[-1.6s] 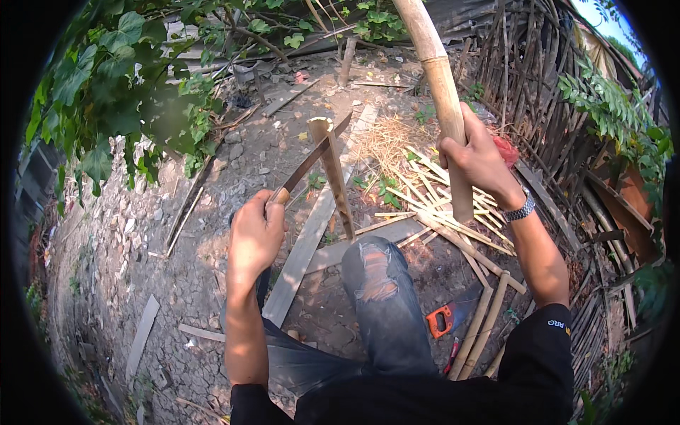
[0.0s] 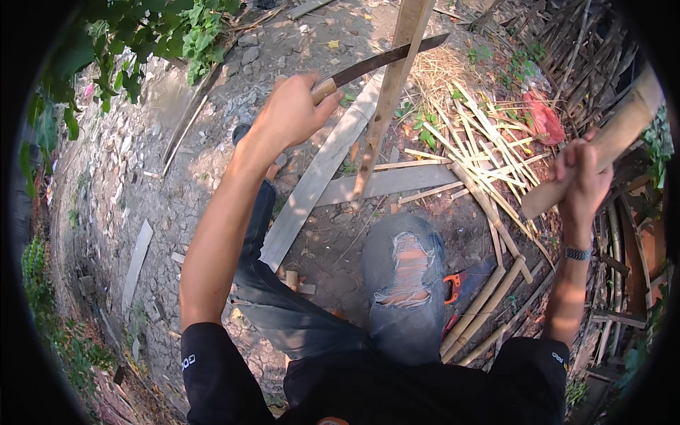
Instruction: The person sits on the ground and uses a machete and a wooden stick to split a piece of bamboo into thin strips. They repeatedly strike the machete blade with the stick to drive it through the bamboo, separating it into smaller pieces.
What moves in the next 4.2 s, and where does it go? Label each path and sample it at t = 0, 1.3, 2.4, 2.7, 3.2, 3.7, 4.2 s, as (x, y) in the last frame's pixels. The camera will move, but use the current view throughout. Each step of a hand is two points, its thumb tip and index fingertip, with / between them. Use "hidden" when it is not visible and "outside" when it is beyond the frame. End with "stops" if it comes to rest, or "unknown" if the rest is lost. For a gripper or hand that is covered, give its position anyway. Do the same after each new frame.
machete with wooden handle: (372, 64) (368, 125) (347, 162) (348, 165) (354, 174) (356, 182) (350, 190)
thick round wooden stick: (616, 138) (651, 181) (457, 190) (494, 162) (550, 204) (457, 173) (423, 209)
wide bamboo slat: (391, 90) (393, 94) (361, 89) (367, 89) (388, 89) (393, 89) (370, 92)
left hand: (338, 101)/(321, 100) (341, 149)/(330, 148) (334, 182)/(324, 182) (336, 185)/(327, 186) (341, 191)/(332, 192) (343, 200)/(335, 201) (341, 211)/(333, 211)

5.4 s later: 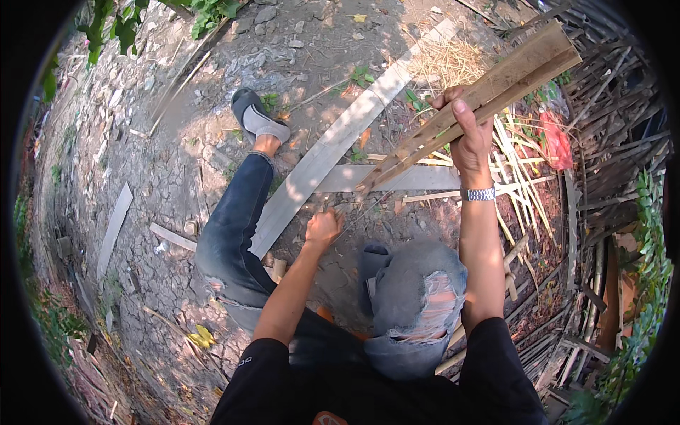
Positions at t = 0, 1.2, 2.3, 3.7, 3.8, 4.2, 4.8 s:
machete with wooden handle: (348, 206) (298, 216) (330, 202) (463, 108) (470, 118) (475, 126) (483, 144)
wide bamboo slat: (467, 112) (532, 202) (606, 203) (427, 116) stops
left hand: (344, 217)/(332, 217) (281, 233)/(270, 236) (303, 243)/(296, 251) (373, 254)/(350, 236) (381, 253)/(360, 236) (391, 258)/(370, 239) (399, 266)/(378, 254)
right hand: (456, 99)/(449, 94) (590, 195)/(586, 196) (630, 195)/(614, 163) (407, 117)/(394, 111) stops

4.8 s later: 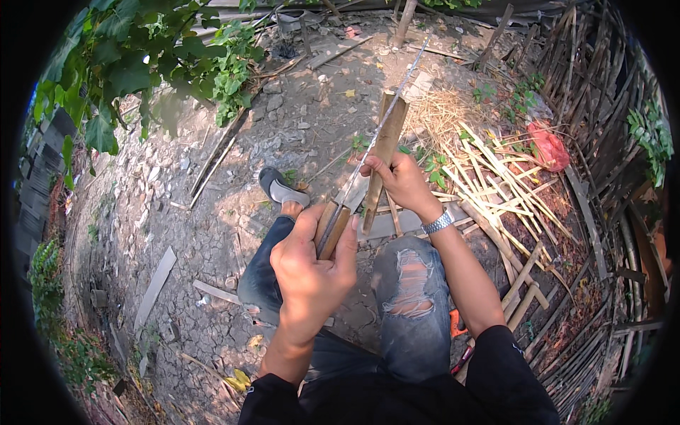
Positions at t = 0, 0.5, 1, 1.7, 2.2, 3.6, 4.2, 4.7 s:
machete with wooden handle: (369, 149) (400, 149) (363, 133) (317, 128) (319, 131) (355, 164) (363, 197) (362, 161)
thick round wooden stick: (514, 292) (514, 292) (514, 292) (514, 292) (512, 303) (420, 82) (434, 181) (630, 90)
wide bamboo slat: (384, 154) (386, 153) (395, 165) (383, 168) (386, 171) (378, 160) (379, 171) (384, 138)
left hand: (348, 223)/(331, 212) (390, 245)/(375, 214) (359, 217)/(341, 200) (315, 215)/(309, 202) (312, 225)/(310, 212) (349, 228)/(335, 216) (349, 235)/(336, 220) (347, 195)/(337, 192)
right hand: (368, 159)/(363, 159) (370, 164)/(369, 168) (416, 194)/(419, 184) (470, 349)/(487, 348) (472, 331)/(484, 332) (517, 175)/(514, 152) (470, 231)/(471, 225) unknown

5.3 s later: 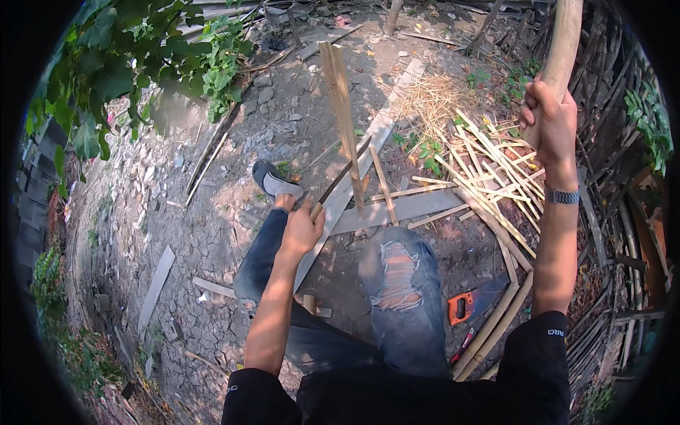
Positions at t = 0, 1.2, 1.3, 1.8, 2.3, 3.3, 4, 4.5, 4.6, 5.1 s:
machete with wooden handle: (340, 177) (347, 207) (344, 213) (349, 220) (348, 225) (346, 235) (326, 235) (328, 225) (327, 227) (328, 234)
thick round wooden stick: (560, 58) (397, 221) (419, 213) (505, 316) (506, 302) stops
wide bamboo slat: (345, 125) (346, 123) (300, 149) (358, 121) (390, 128) (418, 160) (466, 163) (534, 187) (535, 185) (503, 169)
left hand: (323, 212)/(311, 199) (338, 224)/(331, 221) (338, 236)/(331, 234) (342, 238)/(336, 234) (346, 243)/(339, 239) (338, 253)/(335, 252) (318, 257)/(311, 257) (320, 251)/(313, 254) (319, 252)/(312, 254) (323, 257)/(315, 259)
right hand: (531, 86)/(530, 90) (413, 261)/(419, 259) (425, 276)/(431, 270) (467, 341)/(488, 338) (379, 124)/(396, 103) (415, 123)/(419, 143) (493, 122)/(486, 145) (610, 240)/(602, 235) (603, 249)/(596, 235) (431, 249)/(437, 245)

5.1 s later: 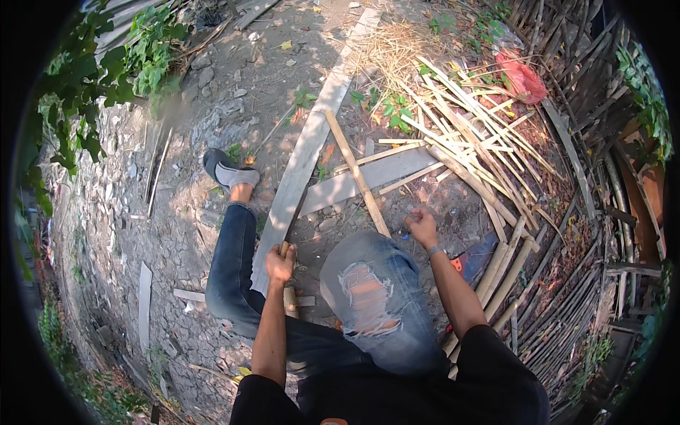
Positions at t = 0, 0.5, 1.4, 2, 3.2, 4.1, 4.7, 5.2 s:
machete with wooden handle: (294, 220) (300, 217) (275, 215) (275, 218) (227, 177) (266, 88) (254, 83) (262, 81)
narrow bamboo slat: (359, 178) (361, 168) (308, 167) (287, 181) (357, 70) (317, 126) (316, 127) (322, 126)
left hand: (293, 246)/(286, 249) (296, 247)/(290, 249) (281, 245)/(279, 253) (284, 245)/(284, 252) (248, 243)/(250, 246) (281, 238)/(261, 211) (280, 221)/(253, 193) (272, 216)/(253, 192)
right hand: (409, 217)/(416, 211) (386, 227)/(392, 218) (327, 131)/(326, 121) (344, 201)/(346, 187) (349, 118)/(355, 114) (332, 157)/(340, 152) (332, 156)/(341, 152) (336, 163)/(342, 145)

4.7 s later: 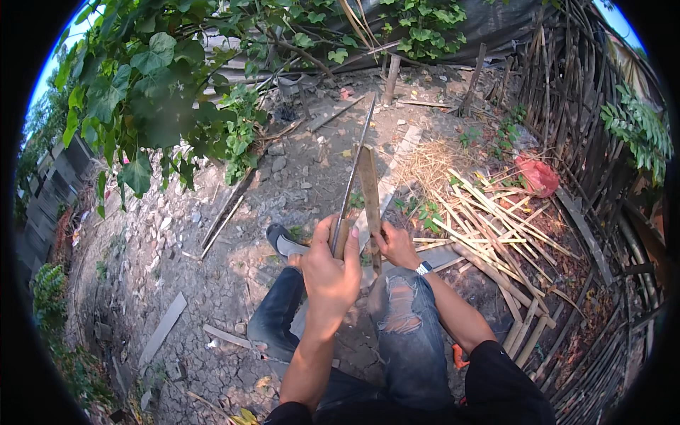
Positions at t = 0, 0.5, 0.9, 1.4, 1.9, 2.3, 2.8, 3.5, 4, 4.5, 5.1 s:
machete with wooden handle: (353, 172) (355, 172) (331, 175) (315, 187) (321, 183) (339, 180) (356, 162) (377, 175) (365, 210) (371, 227) (366, 232)
thick round wooden stick: (522, 331) (522, 331) (522, 331) (507, 359) (505, 358) (504, 348) (562, 102) (606, 78) (525, 101) (423, 222) (456, 175)
narrow bamboo slat: (372, 202) (371, 204) (372, 211) (374, 209) (379, 199) (378, 201) (370, 208) (384, 205) (377, 191) (389, 190) (385, 194)
left hand: (353, 231)/(341, 221) (349, 230)/(340, 221) (331, 225)/(321, 217) (320, 225)/(319, 216) (325, 221)/(322, 212) (333, 229)/(331, 222) (348, 223)/(342, 223) (359, 227)/(353, 221) (348, 246)/(339, 246) (354, 250)/(344, 249) (353, 257)/(346, 252)
right hand: (376, 233)/(383, 233) (378, 240)/(384, 229) (462, 338)/(476, 333) (490, 381)/(497, 388) (497, 377)/(502, 386) (490, 370)/(490, 377) (533, 134)/(537, 133) (588, 11)/(582, 12) (517, 150)/(517, 147) (456, 261)/(459, 250) (469, 219)/(474, 212)

